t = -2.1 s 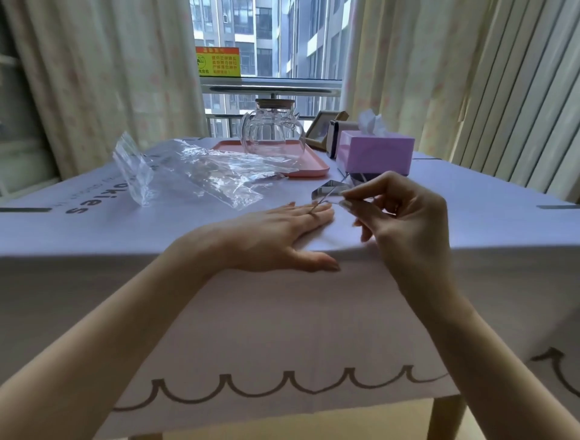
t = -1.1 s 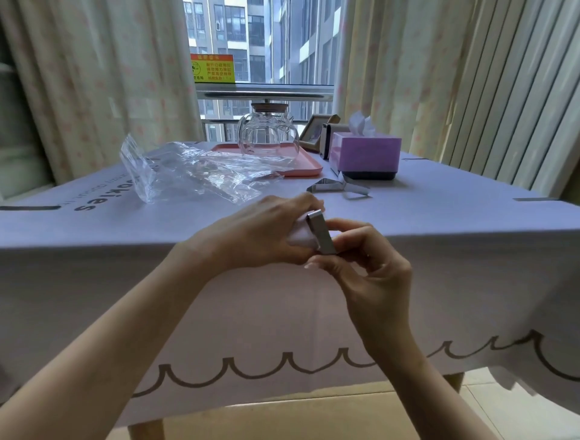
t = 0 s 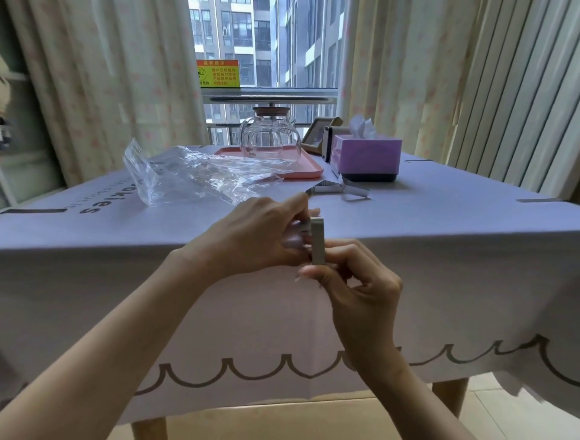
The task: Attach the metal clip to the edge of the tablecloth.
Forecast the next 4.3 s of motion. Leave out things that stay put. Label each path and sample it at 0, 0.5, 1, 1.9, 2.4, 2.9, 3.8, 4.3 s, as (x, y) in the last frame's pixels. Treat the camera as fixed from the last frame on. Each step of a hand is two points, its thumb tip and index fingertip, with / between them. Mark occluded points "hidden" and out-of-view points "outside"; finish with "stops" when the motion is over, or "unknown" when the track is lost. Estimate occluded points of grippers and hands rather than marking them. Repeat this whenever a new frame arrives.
metal tablecloth clip: (316, 239) (324, 221) (328, 210) (323, 257) (313, 257) (317, 254) (316, 244) (315, 243)
left hand: (317, 258)/(300, 219) (314, 264)/(306, 226) (311, 264)/(305, 224) (311, 266)/(314, 227) (301, 261)/(306, 224) (312, 245)/(318, 225) (324, 254)/(314, 226) (322, 249)/(310, 226)
right hand: (304, 260)/(311, 259) (310, 242)/(314, 248) (316, 232)/(317, 238) (312, 282)/(323, 287) (297, 282)/(319, 278) (296, 275)/(330, 254) (307, 263)/(319, 231) (316, 254)/(317, 232)

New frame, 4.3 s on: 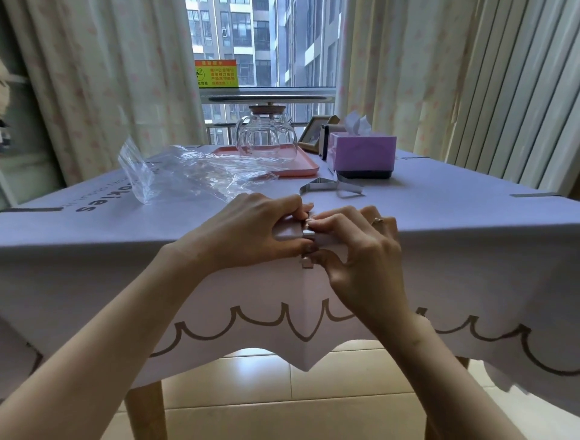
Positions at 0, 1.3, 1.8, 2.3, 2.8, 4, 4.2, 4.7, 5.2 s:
metal tablecloth clip: (350, 188) (481, 172) outside outside outside outside outside outside (577, 231)
left hand: (314, 244)/(304, 222) (508, 213)/(495, 201) (522, 227)/(494, 207) (528, 240)/(508, 197) (520, 234)/(547, 199) (514, 229)/(560, 209) (514, 233)/(555, 217) (509, 235)/(512, 217) (523, 235)/(513, 225)
right hand: (309, 249)/(310, 227) (473, 177)/(482, 176) outside outside (568, 248)/outside (579, 269)/outside outside outside/(578, 211) (554, 234)/(571, 216)

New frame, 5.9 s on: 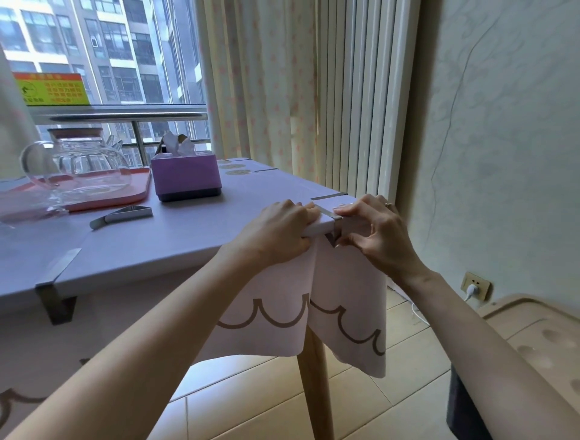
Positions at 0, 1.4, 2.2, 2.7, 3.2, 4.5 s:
metal tablecloth clip: (333, 224) (328, 225) (314, 223) (314, 223) (314, 223) hidden
metal tablecloth clip: (121, 216) (121, 216) (121, 216) (57, 195) outside outside
left hand: (303, 234)/(310, 219) (286, 217)/(281, 212) (68, 254)/(83, 247) outside outside outside
right hand: (335, 241)/(337, 213) (326, 208)/(341, 219) (153, 219)/(147, 206) (83, 194)/(91, 191) outside outside

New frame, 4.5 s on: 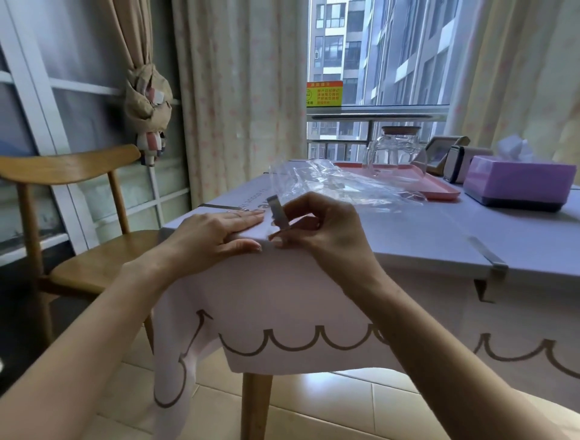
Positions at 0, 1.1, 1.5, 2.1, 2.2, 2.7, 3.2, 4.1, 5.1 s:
metal tablecloth clip: (278, 214) (217, 227) (229, 239) (225, 216) (225, 209) (219, 255) (221, 254) (233, 249) (233, 244)
left hand: (265, 244)/(266, 209) (228, 230)/(242, 219) (233, 247)/(250, 221) (241, 245)/(251, 216) (235, 246)/(244, 223) (237, 248)/(249, 227) (235, 256)/(248, 236) (239, 244)/(235, 234) (240, 241)/(244, 224)
right hand: (272, 245)/(278, 220) (211, 250)/(216, 237) (225, 259)/(229, 251) (225, 230)/(224, 233) (223, 226)/(220, 227) (218, 265)/(226, 269) (215, 259)/(254, 231) (235, 265)/(260, 237) (232, 252)/(260, 237)

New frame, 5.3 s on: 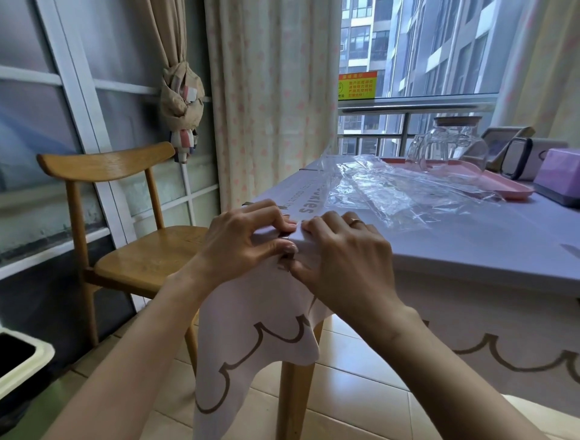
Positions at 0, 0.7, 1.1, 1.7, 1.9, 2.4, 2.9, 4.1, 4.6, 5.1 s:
left hand: (299, 240)/(292, 227) (296, 233)/(285, 227) (295, 238)/(284, 229) (291, 235)/(284, 228) (289, 239)/(284, 225) (291, 240)/(293, 218) (293, 239)/(295, 213) (306, 227)/(289, 202) (286, 228)/(263, 217) (267, 307)/(279, 263)
right hand: (285, 250)/(311, 241) (286, 254)/(310, 240) (274, 245)/(285, 218) (272, 246)/(283, 220) (270, 246)/(286, 218) (305, 264)/(316, 234) (540, 290)/(524, 245) outside/(553, 265) (535, 328)/(479, 263) (305, 219)/(313, 211)

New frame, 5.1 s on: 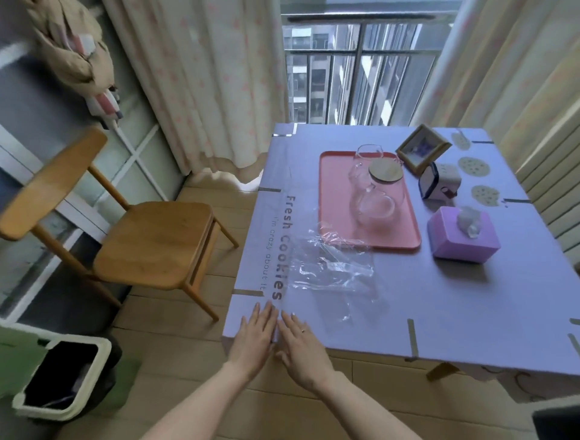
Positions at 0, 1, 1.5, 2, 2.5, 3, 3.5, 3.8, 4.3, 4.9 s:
left hand: (267, 376)/(265, 332) (285, 355)/(280, 313) (367, 368)/(376, 330) (373, 376)/(378, 334) (405, 381)/(424, 350) (432, 345)/(423, 348) (481, 395)/(457, 338) (478, 400)/(454, 342) (492, 363)/(484, 315) (492, 365)/(483, 315)
right hand: (280, 341)/(281, 313) (356, 412)/(354, 362) (472, 386)/(468, 342) (498, 383)/(485, 347) (573, 381)/outside outside outside outside outside outside

